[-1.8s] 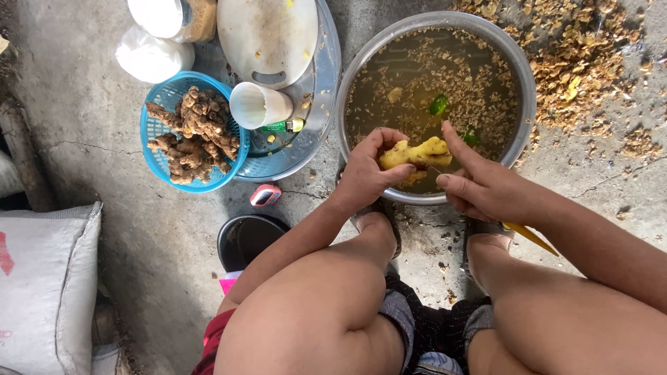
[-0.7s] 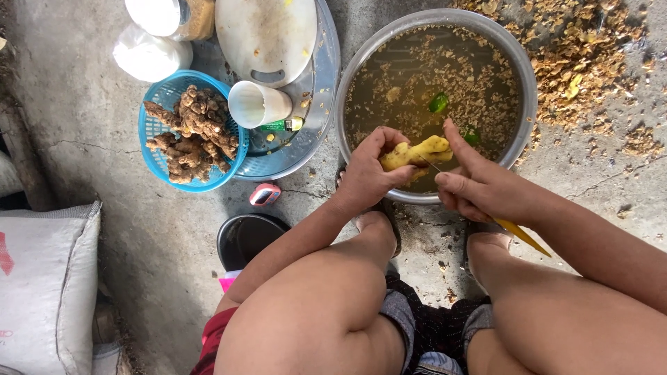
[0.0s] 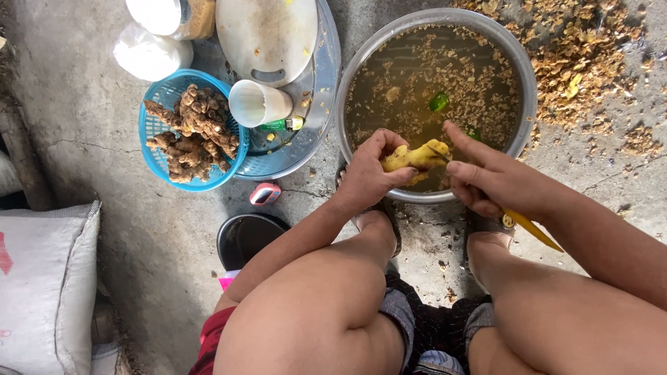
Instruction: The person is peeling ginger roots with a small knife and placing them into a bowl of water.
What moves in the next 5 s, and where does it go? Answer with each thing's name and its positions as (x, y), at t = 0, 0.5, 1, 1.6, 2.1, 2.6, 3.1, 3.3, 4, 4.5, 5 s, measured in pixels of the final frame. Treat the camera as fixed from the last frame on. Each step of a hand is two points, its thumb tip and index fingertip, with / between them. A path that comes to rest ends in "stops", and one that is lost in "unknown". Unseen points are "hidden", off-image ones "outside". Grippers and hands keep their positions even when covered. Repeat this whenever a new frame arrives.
peeled yellow ginger root: (416, 157) (416, 156) (413, 155) (410, 155) (408, 155) (408, 156) (410, 146) (410, 147) (402, 146) (400, 149) (411, 150)
small yellow-handled knife: (500, 206) (494, 208) (502, 207) (505, 204) (504, 202) (502, 203) (489, 201) (493, 196) (509, 189) (502, 199) (491, 206)
left hand: (408, 176)/(403, 151) (411, 175)/(402, 150) (408, 171)/(401, 148) (402, 168)/(396, 147) (399, 169)/(395, 147) (400, 169)/(395, 148) (406, 168)/(394, 138) (406, 169)/(397, 134) (389, 157)/(391, 131) (383, 165)/(390, 137) (405, 171)/(402, 137)
right hand: (455, 169)/(445, 125) (442, 179)/(440, 125) (453, 172)/(439, 129) (459, 168)/(437, 136) (462, 168)/(436, 137) (457, 169)/(433, 139) (446, 171)/(453, 157) (453, 169)/(454, 160) (471, 159)/(454, 126) (461, 170)/(437, 143) (448, 173)/(438, 126)

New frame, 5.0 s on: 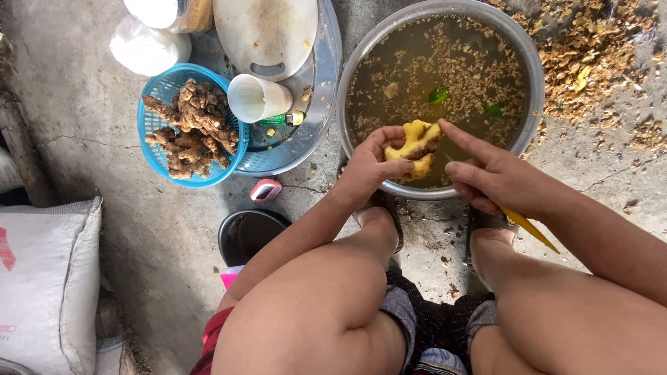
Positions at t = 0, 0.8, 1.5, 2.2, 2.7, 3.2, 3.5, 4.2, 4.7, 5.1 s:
peeled yellow ginger root: (414, 147) (415, 155) (417, 162) (417, 165) (415, 168) (407, 168) (405, 174) (415, 176) (411, 179) (408, 179)
left hand: (407, 168)/(405, 133) (414, 165)/(415, 138) (419, 171)/(420, 137) (420, 175)/(417, 140) (416, 180)/(419, 145) (408, 171)/(417, 142) (404, 175)/(420, 149) (414, 171)/(425, 151) stops
right hand: (452, 171)/(442, 122) (449, 172)/(435, 129) (449, 170)/(435, 131) (453, 172)/(433, 135) (464, 162)/(435, 137) (448, 187)/(430, 138) (444, 196)/(426, 145) (452, 165)/(430, 140) (449, 184)/(425, 149) (447, 187)/(424, 147)

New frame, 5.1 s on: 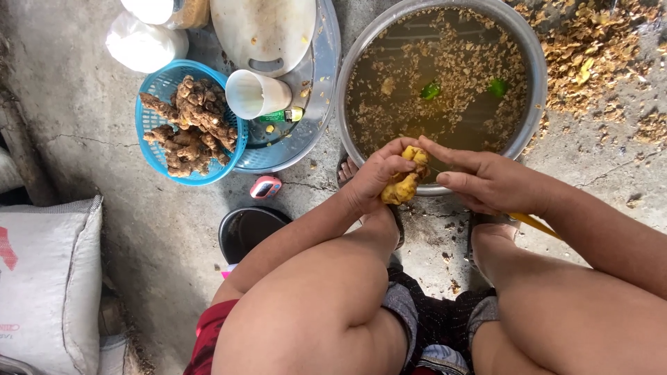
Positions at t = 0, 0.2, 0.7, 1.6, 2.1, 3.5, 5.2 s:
peeled yellow ginger root: (405, 175) (404, 177) (406, 175) (400, 178) (399, 183) (367, 204) hidden
small yellow-handled knife: (493, 205) (495, 206) (492, 211) (488, 211) (492, 207) (489, 233) hidden
left hand: (409, 168)/(419, 147) (409, 171)/(417, 150) (411, 168)/(417, 149) (401, 168)/(417, 149) (404, 175)/(421, 158) (365, 203)/(384, 175) outside
right hand: (444, 182)/(421, 142) (448, 183)/(419, 148) (443, 184)/(422, 141) (439, 193)/(413, 145) (451, 185)/(422, 159) (445, 200)/(424, 170) unknown

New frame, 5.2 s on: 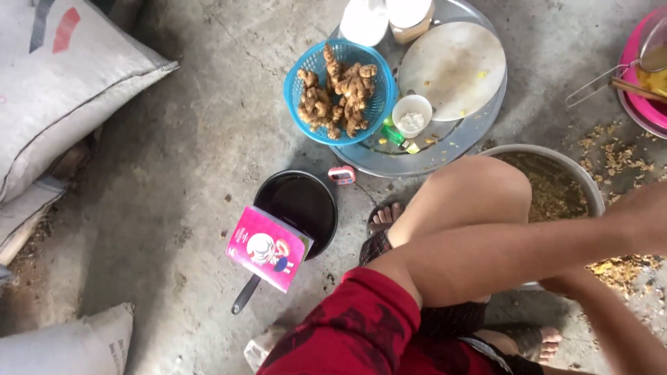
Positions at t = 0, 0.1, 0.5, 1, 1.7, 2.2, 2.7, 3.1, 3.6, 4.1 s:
peeled yellow ginger root: hidden hidden hidden (538, 216) (441, 250) (439, 255) (440, 242) (437, 239) (441, 239) (441, 243)
small yellow-handled knife: hidden hidden hidden (561, 313) (468, 320) (474, 322) (479, 323) (485, 313) (479, 314) (471, 314)
left hand: outside outside outside (542, 222)/(530, 196) (430, 268)/(440, 226) (426, 268)/(437, 233) (431, 263)/(433, 215) (434, 259)/(430, 216) (436, 265)/(436, 219) (434, 265)/(437, 222)

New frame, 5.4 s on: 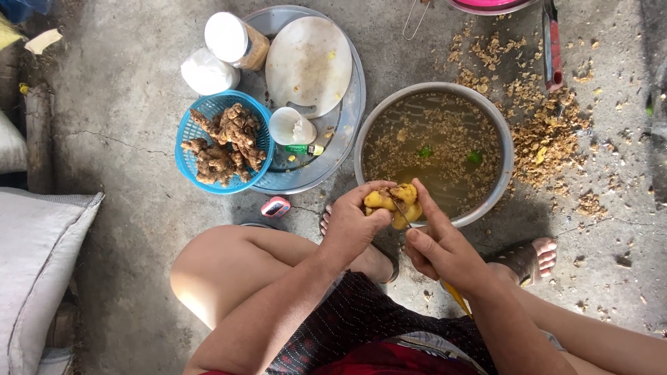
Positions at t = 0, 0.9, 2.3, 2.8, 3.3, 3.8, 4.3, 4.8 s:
peeled yellow ginger root: (395, 203) (394, 207) (394, 195) (385, 190) (395, 198) stops
small yellow-handled knife: (430, 261) (433, 264) (444, 265) (459, 261) (435, 270) (451, 266) stops
left hand: (387, 216)/(389, 183) (399, 219)/(392, 190) (395, 215)/(395, 197) (382, 206)/(386, 186) (391, 216)/(395, 188) (385, 212)/(392, 196) (384, 211)/(389, 193) (406, 214)/(394, 194)
right hand: (415, 230)/(417, 179) (415, 233)/(416, 183) (426, 220)/(417, 197) (442, 206)/(441, 176) (416, 226)/(416, 187) (431, 219)/(416, 193) (430, 220)/(414, 195) (430, 226)/(414, 190)

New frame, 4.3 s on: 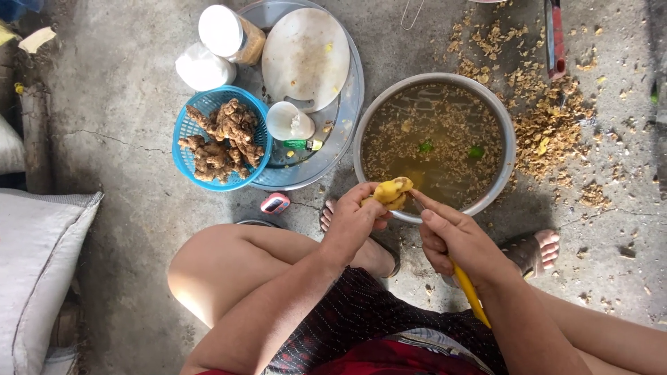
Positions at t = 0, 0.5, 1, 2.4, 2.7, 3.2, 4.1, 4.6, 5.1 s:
small yellow-handled knife: (453, 262) (451, 263) (463, 260) (470, 264) (466, 260) (450, 267) (459, 267) stops
left hand: (383, 207)/(388, 188) (405, 209)/(393, 189) (400, 219)/(391, 197) (405, 222)/(393, 204) (409, 222)/(397, 207) (405, 218)/(396, 189) (405, 218)/(400, 184) (396, 209)/(390, 179) (395, 205)/(392, 176)
right hand: (429, 215)/(413, 190) (429, 221)/(412, 185) (439, 223)/(416, 194) (445, 215)/(418, 194) (444, 210)/(421, 188) (427, 219)/(423, 178) (439, 208)/(423, 177) (435, 222)/(416, 184) (440, 224)/(420, 184)

